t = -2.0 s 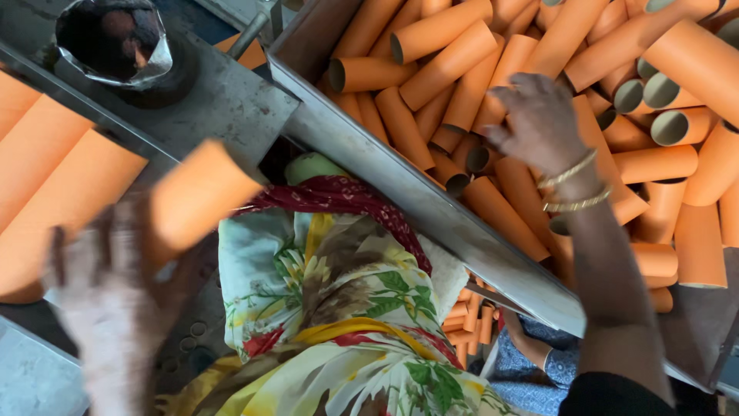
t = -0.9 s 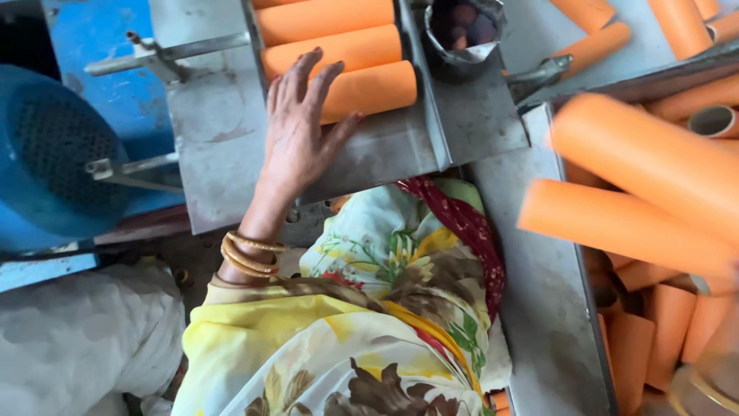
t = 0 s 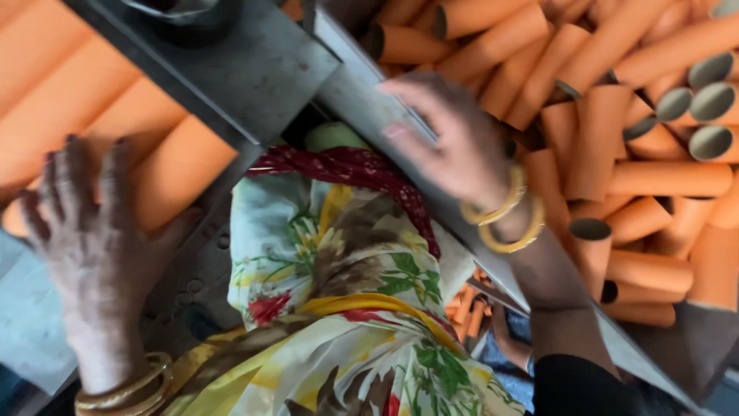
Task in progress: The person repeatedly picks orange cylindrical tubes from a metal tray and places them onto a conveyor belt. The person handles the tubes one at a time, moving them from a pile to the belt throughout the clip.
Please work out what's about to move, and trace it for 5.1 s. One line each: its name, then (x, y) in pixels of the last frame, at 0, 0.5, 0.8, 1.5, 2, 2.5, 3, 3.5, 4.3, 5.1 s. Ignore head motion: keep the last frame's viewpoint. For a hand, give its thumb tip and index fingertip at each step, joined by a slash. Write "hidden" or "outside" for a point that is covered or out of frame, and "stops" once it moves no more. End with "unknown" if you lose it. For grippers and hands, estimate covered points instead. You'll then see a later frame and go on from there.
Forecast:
orange cardboard tube: (121, 139) (116, 126) (105, 119) (43, 99) (43, 99) (43, 99) (43, 99) hidden hidden hidden
orange cardboard tube: (179, 170) (178, 162) (170, 158) (82, 158) stops
orange cardboard tube: hidden hidden hidden (572, 124) (194, 214) (135, 205) (114, 171) (96, 140) (98, 129) outside
orange cardboard tube: hidden hidden hidden (565, 189) (371, 259) (370, 264) (172, 193) (157, 167) (151, 160) (79, 147)
left hand: (195, 223)/(118, 145) (184, 212)/(110, 152) (178, 210)/(105, 154) (354, 278)/(325, 200) (208, 236)/(179, 173) (350, 308)/(333, 218) (185, 235)/(128, 183) (156, 220)/(96, 176) (165, 210)/(96, 160) (170, 208)/(103, 157)
right hand: (396, 134)/(394, 92) (491, 185)/(505, 159) (526, 194)/(540, 175) (611, 171)/(623, 156) (425, 226)/(423, 222) (384, 283)/(388, 285) (549, 174)/(558, 158) (519, 163)/(545, 121) (520, 145)/(492, 120) (661, 166)/(671, 159)

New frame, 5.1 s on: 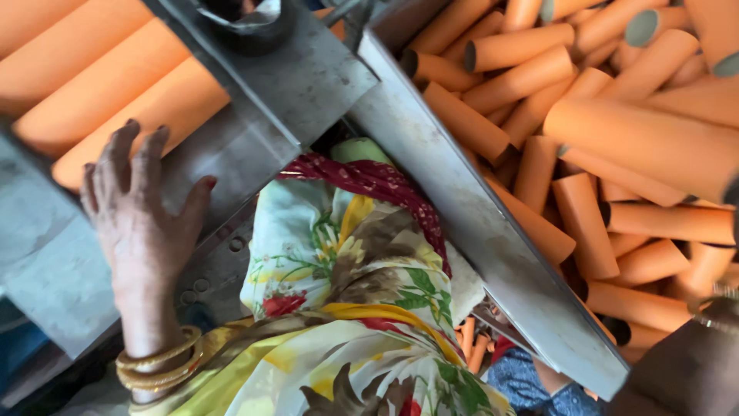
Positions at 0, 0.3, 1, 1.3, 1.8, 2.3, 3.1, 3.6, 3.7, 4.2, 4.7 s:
orange cardboard tube: (144, 121) (126, 126) (104, 76) (104, 76) (104, 76) (104, 76) hidden hidden hidden hidden hidden
orange cardboard tube: (681, 104) (475, 39) (161, 120) (152, 99) (141, 71) (141, 71) (141, 71) hidden hidden hidden hidden
orange cardboard tube: (641, 144) (478, 121) (222, 156) (203, 138) (162, 150) (116, 94) stops
orange cardboard tube: hidden hidden hidden hidden (621, 125) (343, 190) (203, 144) (128, 130) (120, 129) (101, 99) (101, 99)
orange cardboard tube: hidden hidden hidden hidden hidden hidden hidden (543, 77) (492, 61) (102, 166) (155, 152)
orange cardboard tube: hidden hidden hidden hidden hidden hidden hidden (544, 151) (500, 149) (185, 203) (203, 180)
left hand: (210, 187)/(161, 133) (195, 192)/(137, 149) (220, 195)/(166, 142) (207, 191)/(157, 140) (248, 206)/(207, 145) (297, 239)/(294, 168) (199, 191)/(154, 149) (187, 189)/(138, 144) (185, 191)/(135, 147) (238, 239)/(166, 164) (240, 215)/(178, 153)
right hand: (680, 193)/(689, 186) (554, 140)/(575, 127) (356, 118)/(349, 88) (535, 121)/(545, 101) (663, 127)/(656, 100) (530, 143)/(534, 112) (563, 165)/(553, 140) (567, 140)/(572, 118) (548, 141)/(553, 116) (257, 142)/(243, 127) (437, 67)/(436, 25)

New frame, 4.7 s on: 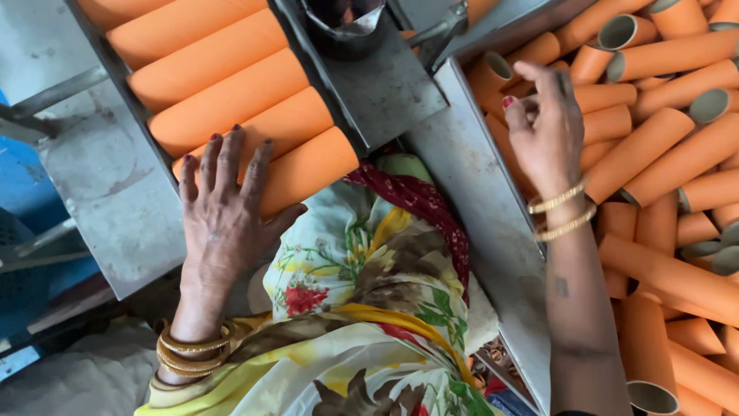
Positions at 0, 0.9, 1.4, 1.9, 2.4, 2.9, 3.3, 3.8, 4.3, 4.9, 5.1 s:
orange cardboard tube: (260, 139) (301, 74) (301, 74) (301, 74) (301, 74) hidden hidden hidden hidden hidden hidden
orange cardboard tube: (298, 172) (325, 111) (325, 111) (325, 111) (325, 111) (325, 111) (325, 111) hidden hidden hidden hidden
orange cardboard tube: hidden (466, 174) (297, 170) (271, 135) (258, 98) (258, 98) (258, 98) (258, 98) (258, 98) hidden hidden
orange cardboard tube: hidden (529, 135) (497, 151) (593, 119) (348, 211) (304, 167) (273, 141) stops
orange cardboard tube: hidden hidden hidden hidden hidden (517, 218) (613, 172) (355, 211) (289, 174) (249, 138) (238, 117)
orange cardboard tube: hidden hidden hidden hidden hidden (534, 176) (534, 176) (512, 166) (496, 159) (529, 184) (597, 168)
left hand: (301, 208)/(265, 141) (382, 240)/(384, 171) (292, 205)/(271, 141) (323, 208)/(304, 148) (326, 244)/(330, 181) (293, 206)/(275, 151) (325, 223)/(313, 165) (340, 240)/(348, 178) (295, 205)/(273, 155) (303, 195)/(285, 132) (367, 238)/(361, 172)
right hand: (510, 108)/(519, 70) (514, 229)/(545, 215) (508, 187)/(525, 147) (593, 171)/(654, 136) (516, 205)/(530, 169) (521, 240)/(517, 209) (604, 225)/(654, 183) (494, 163)/(504, 124) (506, 174)/(505, 158) (538, 168)/(535, 148) (627, 203)/(647, 201)

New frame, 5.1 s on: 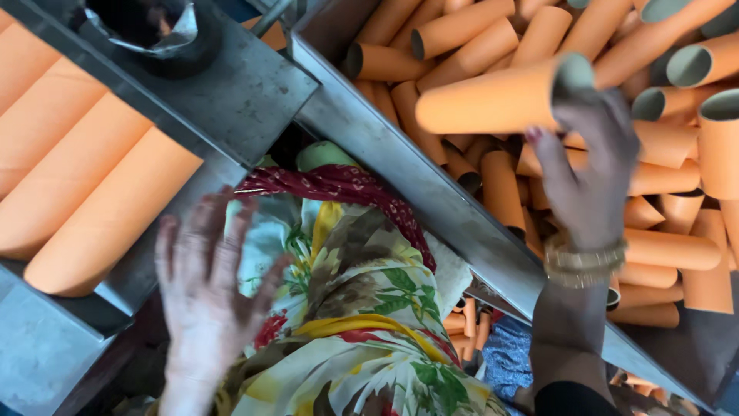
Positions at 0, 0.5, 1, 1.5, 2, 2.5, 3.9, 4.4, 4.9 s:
orange cardboard tube: (502, 98) (304, 236) (161, 197) (169, 188) (169, 188) (169, 188) hidden hidden hidden
orange cardboard tube: (652, 141) (652, 141) (633, 145) (420, 227) (174, 267) (101, 185) stops
orange cardboard tube: (594, 172) (594, 172) (589, 178) (415, 256) (347, 275) (323, 297) (109, 200) stops
orange cardboard tube: hidden hidden hidden hidden hidden hidden (384, 236) (200, 244) (195, 226)
orange cardboard tube: hidden hidden hidden hidden hidden hidden (543, 144) (533, 152) (527, 149)
left hand: (289, 258)/(245, 198) (288, 279)/(264, 215) (186, 254)/(143, 226) (347, 314)/(316, 261) (215, 276)/(162, 229) (333, 327)/(298, 249) (341, 321)/(319, 269) (220, 278)/(161, 241) (213, 261)/(162, 224)
right hand: (534, 130)/(551, 124) (549, 201)/(566, 170) (644, 172)/(671, 158) (409, 284)/(406, 267) (395, 258)/(388, 243) (373, 291)/(373, 288) (457, 276)/(450, 278) (566, 169)/(592, 137) (578, 147)/(579, 136)

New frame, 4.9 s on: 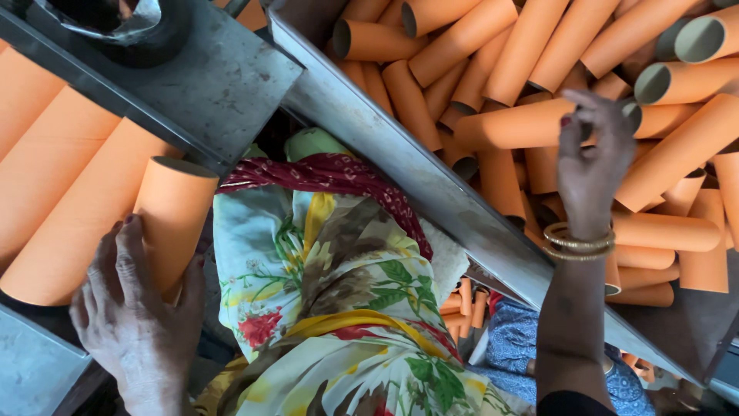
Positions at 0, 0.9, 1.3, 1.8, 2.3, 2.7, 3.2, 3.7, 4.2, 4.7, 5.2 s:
orange cardboard tube: (170, 225) (81, 230) (81, 230) (81, 230) (81, 230) hidden hidden hidden hidden hidden hidden
orange cardboard tube: (517, 126) (271, 331) (167, 236) (135, 193) (55, 187) (55, 187) (55, 187) (55, 187) (55, 187) hidden hidden
orange cardboard tube: (501, 185) (499, 168) (498, 162) (524, 166) (367, 282) (208, 226) (150, 195) outside stops
orange cardboard tube: (592, 233) (592, 233) (592, 233) (592, 233) (592, 233) (594, 226) (574, 188) (218, 316) (174, 220) (110, 222) (49, 196)
orange cardboard tube: hidden hidden hidden hidden hidden hidden hidden (563, 148) (560, 124) (609, 84) (266, 243)
left hand: (192, 261)/(131, 226) (345, 320)/(302, 250) (200, 260)/(120, 221) (171, 254)/(121, 218) (371, 291)/(399, 257) (222, 257)/(166, 210) (172, 256)/(120, 220) (352, 338)/(330, 281) (183, 263)/(110, 236) (214, 260)/(143, 212) (274, 276)/(217, 215)
right hand: (571, 121)/(572, 109) (393, 268)/(387, 262) (487, 184)/(503, 151) (528, 195)/(559, 153) (435, 324)/(423, 254) (576, 229)/(620, 194) (571, 230)/(608, 173) (338, 344)/(300, 296) (545, 116)/(571, 57) (568, 106)/(676, 43) (422, 165)/(428, 111)

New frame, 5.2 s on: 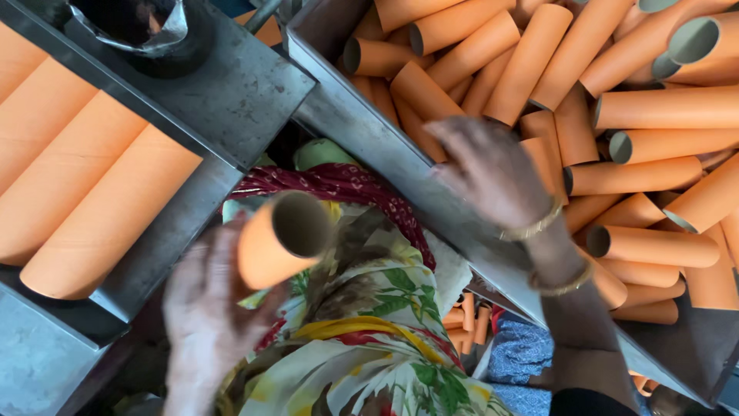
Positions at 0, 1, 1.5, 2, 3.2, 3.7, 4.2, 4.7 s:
orange cardboard tube: (281, 240) (113, 217) (84, 222) stops
orange cardboard tube: hidden (534, 176) (477, 213) (189, 234) (70, 190) stops
orange cardboard tube: hidden hidden hidden (361, 266) (194, 225) (120, 225) stops
orange cardboard tube: hidden hidden hidden hidden (489, 125) (387, 226) (191, 226) (179, 238)
left hand: (282, 278)/(234, 215) (161, 275)/(88, 243) (357, 345)/(324, 314) (168, 280)/(138, 229) (216, 255)/(163, 204) (321, 303)/(254, 239) (207, 278)/(130, 233) (195, 284)/(121, 246)
right hand: (427, 177)/(434, 126) (559, 169)/(554, 152) (477, 207)/(476, 193) (406, 257)/(398, 250) (505, 114)/(521, 77) (461, 253)/(458, 253) (413, 78)/(402, 28) (416, 67)/(387, 38)

